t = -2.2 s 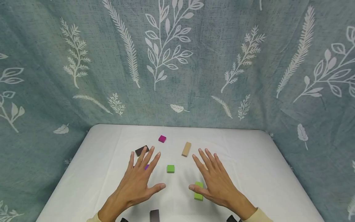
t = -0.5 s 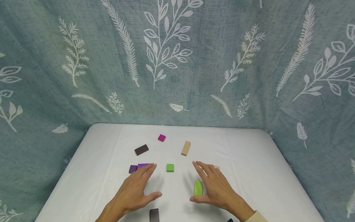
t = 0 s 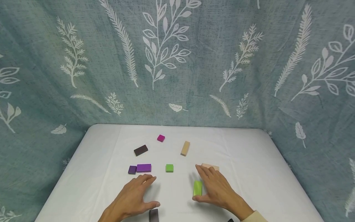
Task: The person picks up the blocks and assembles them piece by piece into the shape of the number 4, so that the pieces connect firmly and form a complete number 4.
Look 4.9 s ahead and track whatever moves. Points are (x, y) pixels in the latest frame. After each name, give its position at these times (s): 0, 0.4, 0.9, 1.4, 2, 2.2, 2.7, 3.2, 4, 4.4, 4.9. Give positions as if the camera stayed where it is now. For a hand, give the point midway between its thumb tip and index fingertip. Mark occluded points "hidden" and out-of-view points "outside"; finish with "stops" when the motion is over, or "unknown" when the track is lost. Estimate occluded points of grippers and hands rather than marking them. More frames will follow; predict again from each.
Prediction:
dark gray-brown rectangular block: (154, 216) (154, 216) (154, 216) (154, 216) (154, 216) (154, 216) (154, 216) (158, 212) (165, 206) (168, 205) (170, 202)
lime green rectangular block: (198, 189) (198, 189) (198, 189) (198, 189) (197, 188) (197, 188) (198, 189) (194, 187) (184, 184) (179, 183) (175, 182)
left hand: (162, 187) (162, 194) (161, 201) (161, 204) (162, 208) (162, 211) (162, 214) (163, 208) (172, 203) (174, 201) (175, 199)
right hand: (198, 178) (198, 180) (199, 182) (199, 183) (199, 185) (199, 185) (200, 185) (196, 184) (186, 182) (182, 180) (179, 178)

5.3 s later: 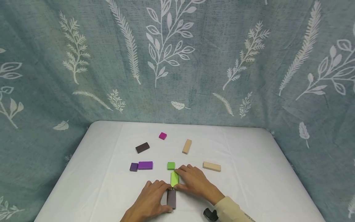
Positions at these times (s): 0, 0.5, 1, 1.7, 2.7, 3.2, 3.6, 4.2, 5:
left hand: (176, 195) (176, 195) (176, 194) (176, 194) (176, 193) (176, 192) (177, 186) stops
right hand: (179, 176) (177, 175) (176, 175) (176, 176) (175, 176) (176, 175) (179, 168) (177, 161) (177, 165)

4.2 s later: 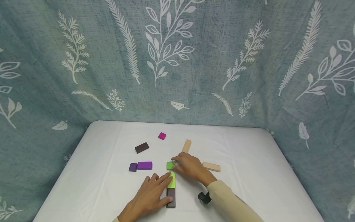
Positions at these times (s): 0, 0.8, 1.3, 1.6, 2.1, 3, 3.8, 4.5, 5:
right hand: (177, 162) (176, 165) (176, 166) (176, 166) (176, 166) (176, 166) (184, 163) (196, 163) (205, 163)

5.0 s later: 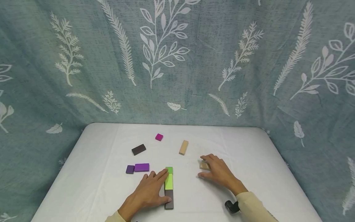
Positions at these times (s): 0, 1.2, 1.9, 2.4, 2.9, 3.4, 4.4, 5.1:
tan wooden rectangular block: (206, 166) (207, 168) (197, 168) (191, 170) (184, 170) (179, 172) stops
right hand: (203, 164) (206, 165) (197, 166) (192, 167) (186, 168) (181, 169) stops

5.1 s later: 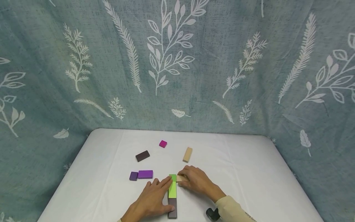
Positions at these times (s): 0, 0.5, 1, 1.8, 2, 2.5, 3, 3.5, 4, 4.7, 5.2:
right hand: (183, 176) (184, 172) (187, 169) (191, 162) (192, 161) (191, 157) (191, 156) (189, 153) (188, 156) (188, 155) (184, 157)

